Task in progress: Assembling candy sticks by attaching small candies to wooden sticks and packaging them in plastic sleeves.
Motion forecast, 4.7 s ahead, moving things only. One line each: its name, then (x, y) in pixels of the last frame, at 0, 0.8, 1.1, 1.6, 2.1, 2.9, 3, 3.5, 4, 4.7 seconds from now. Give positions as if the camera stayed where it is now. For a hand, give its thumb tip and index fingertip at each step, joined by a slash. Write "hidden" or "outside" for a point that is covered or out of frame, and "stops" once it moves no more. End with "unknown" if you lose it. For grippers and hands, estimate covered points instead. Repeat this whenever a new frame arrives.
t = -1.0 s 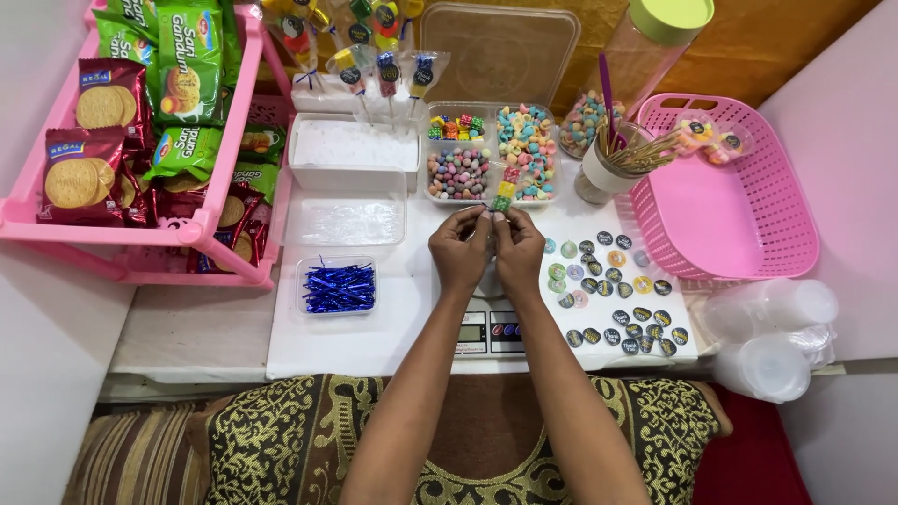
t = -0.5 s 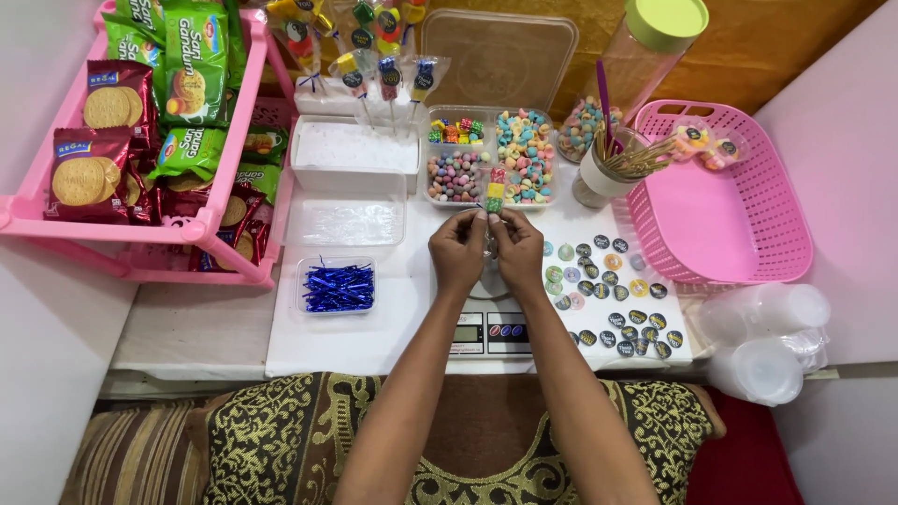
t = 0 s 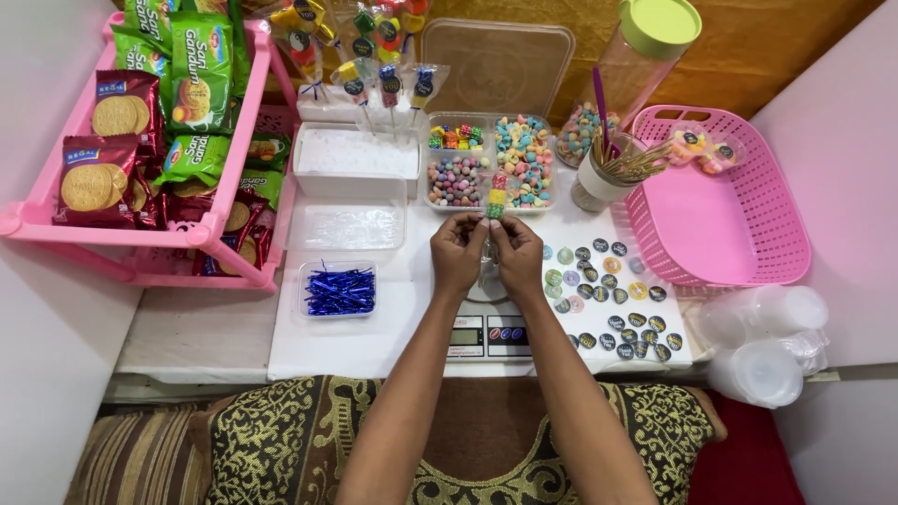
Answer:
candy stick in clear plastic sleeve: (497, 202) (496, 201) (499, 201) (499, 203) (504, 200) (502, 201) (501, 200) (481, 200) (493, 199) (479, 197)
right hand: (494, 220)/(487, 219) (494, 219)/(487, 221) (499, 224)/(491, 223) (501, 221)/(489, 220) (504, 221)/(490, 222) (503, 219)/(491, 221) (503, 219)/(491, 221) (483, 218)/(484, 220) (499, 222)/(495, 220) (498, 225)/(489, 259)

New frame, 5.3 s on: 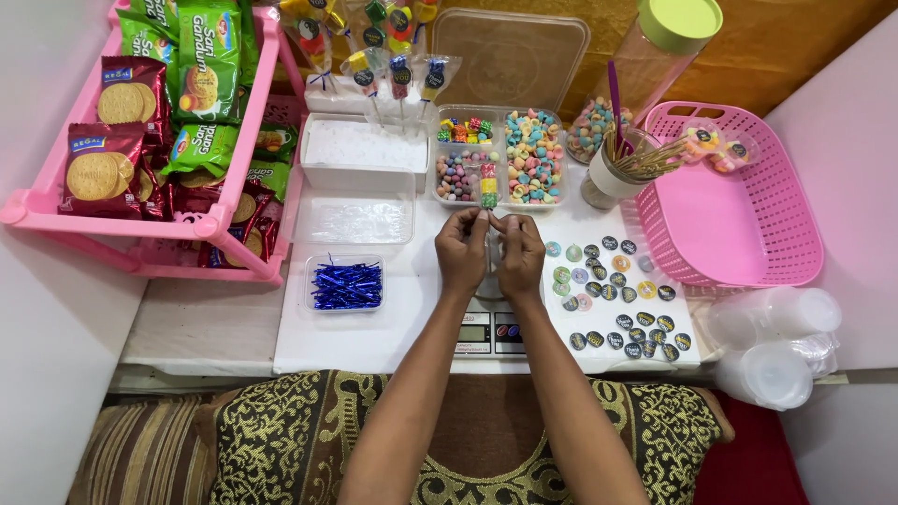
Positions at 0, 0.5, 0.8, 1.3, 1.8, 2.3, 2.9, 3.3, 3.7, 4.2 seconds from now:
candy stick in clear plastic sleeve: (488, 192) (499, 197) (503, 199) (503, 199) (504, 199) (503, 199) (505, 200) (512, 202) stops
round black label sticker: (591, 251) (591, 251) (591, 251) (591, 251) (591, 251) (591, 251) (595, 247) (531, 197) (519, 189) (516, 194)
left hand: (482, 212)/(485, 213) (497, 216)/(491, 219) (499, 220)/(493, 223) (498, 219)/(493, 222) (499, 220)/(494, 223) (497, 219)/(494, 221) (499, 219)/(495, 220) (506, 219)/(503, 220) stops
right hand: (513, 217)/(489, 216) (524, 225)/(517, 216) (589, 247)/(598, 252) (598, 264)/(600, 269) (599, 259)/(615, 265) (601, 257)/(610, 263) (602, 242)/(605, 251) (532, 199)/(536, 182) (517, 189)/(523, 183) (517, 193)/(539, 181)

